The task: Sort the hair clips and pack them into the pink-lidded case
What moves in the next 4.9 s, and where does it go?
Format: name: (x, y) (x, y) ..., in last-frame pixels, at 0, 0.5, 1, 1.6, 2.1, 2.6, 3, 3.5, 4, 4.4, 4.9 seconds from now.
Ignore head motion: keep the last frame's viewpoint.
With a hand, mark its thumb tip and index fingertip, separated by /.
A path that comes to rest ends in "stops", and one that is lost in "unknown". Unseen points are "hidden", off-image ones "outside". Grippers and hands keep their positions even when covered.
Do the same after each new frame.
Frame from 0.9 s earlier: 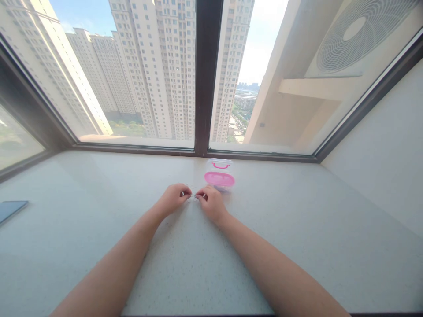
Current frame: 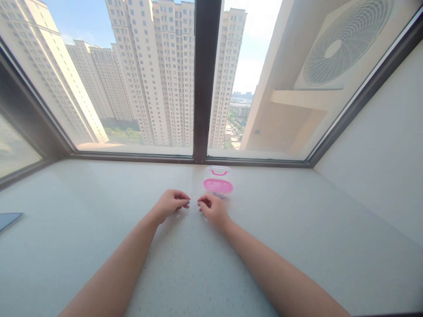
small silver ring-shaped clip: (198, 203) (200, 204) (201, 208) (201, 209) (202, 215) (202, 218) (202, 212) (200, 212) (201, 211) (201, 206) (201, 206)
tiny silver metal clip: (189, 203) (191, 203) (194, 212) (193, 212) (197, 213) (199, 219) (199, 213) (199, 209) stops
left hand: (191, 202)/(191, 202) (192, 203)/(191, 204) (196, 214)/(194, 212) (195, 215)/(197, 211) (198, 213)/(197, 212) (202, 219)/(201, 220) (201, 213)/(200, 215) (201, 209)/(200, 212) (201, 207)/(201, 211) (201, 204)/(201, 206) (201, 205)/(199, 209)
right hand: (201, 204)/(198, 203) (202, 205)/(201, 205) (203, 207)/(204, 206) (201, 213)/(203, 213) (202, 218)/(203, 218) (202, 218)/(201, 218) (202, 214)/(203, 214) (200, 213)/(202, 213) (200, 211)/(201, 212) (201, 208)/(202, 210) (201, 206)/(203, 208)

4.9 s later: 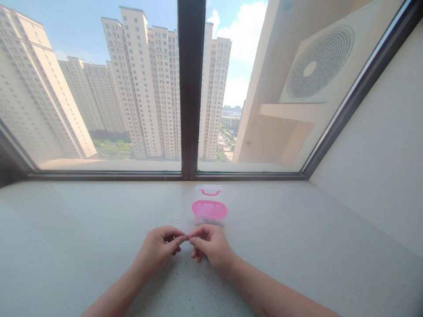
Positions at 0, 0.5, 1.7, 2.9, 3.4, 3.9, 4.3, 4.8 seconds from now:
small silver ring-shaped clip: (189, 238) (190, 238) (190, 240) (189, 238) (188, 236) (188, 234) (199, 238) (217, 264)
tiny silver metal clip: (186, 237) (187, 237) (187, 240) (186, 237) (185, 236) (182, 235) (178, 236) (169, 265)
left hand: (189, 236)/(187, 241) (191, 238)/(189, 244) (190, 239)/(187, 243) (187, 241)/(183, 252) (187, 238)/(185, 247) (183, 235)/(179, 250) (182, 237)/(179, 249) (172, 266)/(169, 283)
right hand: (189, 238)/(191, 239) (187, 240)/(190, 243) (185, 248)/(185, 254) (187, 242)/(187, 247) (186, 237)/(187, 245) (187, 236)/(187, 244) (200, 240)/(199, 247) (218, 268)/(217, 279)

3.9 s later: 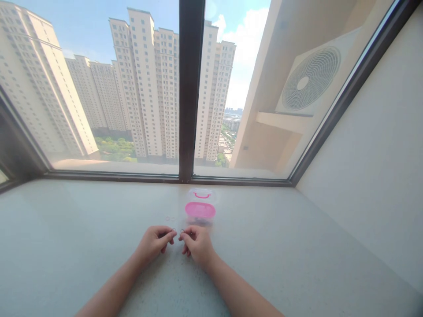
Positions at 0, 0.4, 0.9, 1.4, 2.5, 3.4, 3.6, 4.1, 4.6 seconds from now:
small silver ring-shaped clip: (182, 232) (191, 236) (204, 258) (208, 272) (209, 271) (194, 233) (192, 228) hidden hidden
tiny silver metal clip: (176, 232) (172, 233) (164, 256) (154, 268) (169, 268) (184, 226) hidden hidden hidden
left hand: (177, 232)/(173, 245) (175, 233)/(173, 244) (166, 256)/(163, 271) (154, 268)/(156, 276) (168, 272)/(168, 281) (184, 230)/(186, 233) (186, 232)/(189, 232) (186, 233)/(187, 223) unknown
right hand: (180, 233)/(180, 240) (191, 237)/(190, 243) (205, 261)/(204, 271) (210, 275)/(208, 284) (211, 275)/(208, 279) (196, 235)/(194, 235) (194, 231)/(193, 230) (197, 227)/(196, 226) (196, 227)/(195, 227)

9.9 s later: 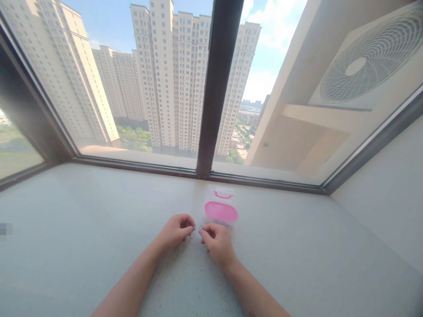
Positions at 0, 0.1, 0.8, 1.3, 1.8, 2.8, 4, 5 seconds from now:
tiny silver metal clip: (194, 228) (194, 227) (193, 226) (192, 226) (194, 226) (192, 214) stops
left hand: (194, 229)/(195, 230) (194, 229)/(194, 230) (192, 227)/(195, 228) (195, 225)/(196, 228) (196, 226)/(196, 230) (194, 217)/(192, 220) (194, 218)/(191, 225) (195, 218)/(193, 224)

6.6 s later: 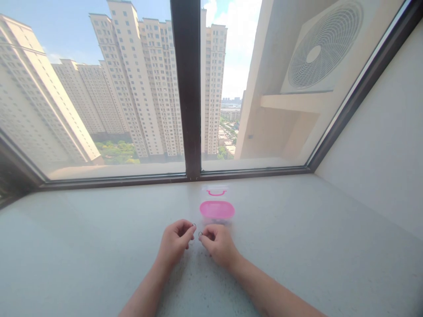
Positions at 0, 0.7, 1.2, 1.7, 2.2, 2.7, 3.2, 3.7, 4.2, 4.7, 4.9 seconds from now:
tiny silver metal clip: (195, 225) (194, 225) (193, 227) (194, 226) (194, 225) (194, 225) (194, 225) (194, 225) (191, 222) (188, 220) (188, 219)
left hand: (196, 227)/(195, 233) (196, 227)/(196, 231) (195, 228)/(196, 228) (196, 227)/(196, 229) (196, 227)/(196, 230) (195, 227)/(195, 230) (195, 227)/(195, 230) (195, 226)/(195, 230) (193, 224)/(193, 229) (189, 221)/(189, 225) (189, 221)/(188, 224)

